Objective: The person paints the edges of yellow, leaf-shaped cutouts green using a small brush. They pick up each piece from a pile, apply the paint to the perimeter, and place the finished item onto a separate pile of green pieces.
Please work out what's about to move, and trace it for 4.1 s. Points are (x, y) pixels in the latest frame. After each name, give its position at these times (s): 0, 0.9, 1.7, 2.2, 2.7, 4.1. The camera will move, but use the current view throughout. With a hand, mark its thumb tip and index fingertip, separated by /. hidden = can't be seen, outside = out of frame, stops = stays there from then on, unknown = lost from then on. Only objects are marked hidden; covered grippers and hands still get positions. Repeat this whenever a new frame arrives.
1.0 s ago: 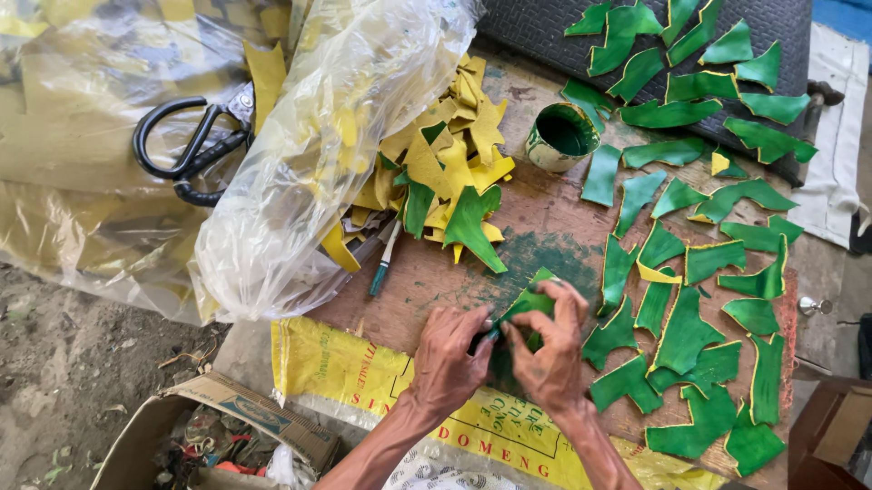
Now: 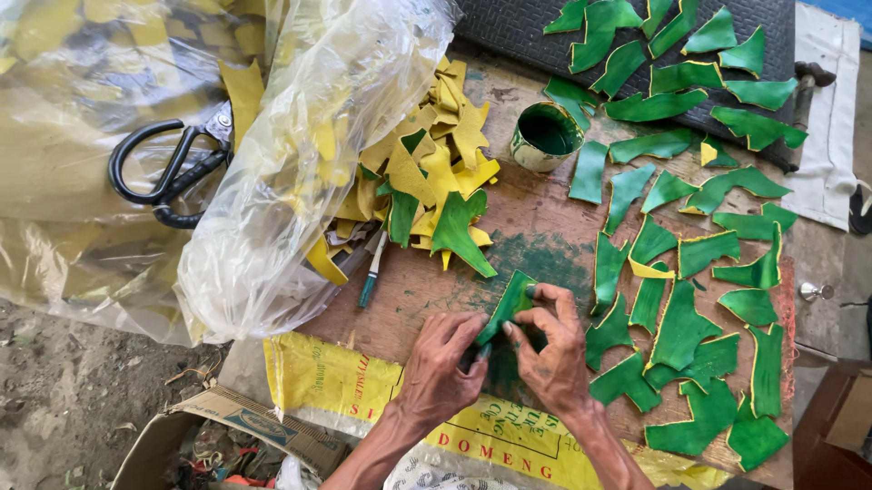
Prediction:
green-painted leaf-shaped cutout: (508, 305) (509, 306) (509, 304) (493, 315) (491, 312) (501, 325)
right hand: (508, 328)/(519, 319) (504, 324)/(516, 321) (523, 339)/(529, 330) (524, 337)/(535, 330) (504, 321)/(516, 318) (521, 290)/(535, 290)

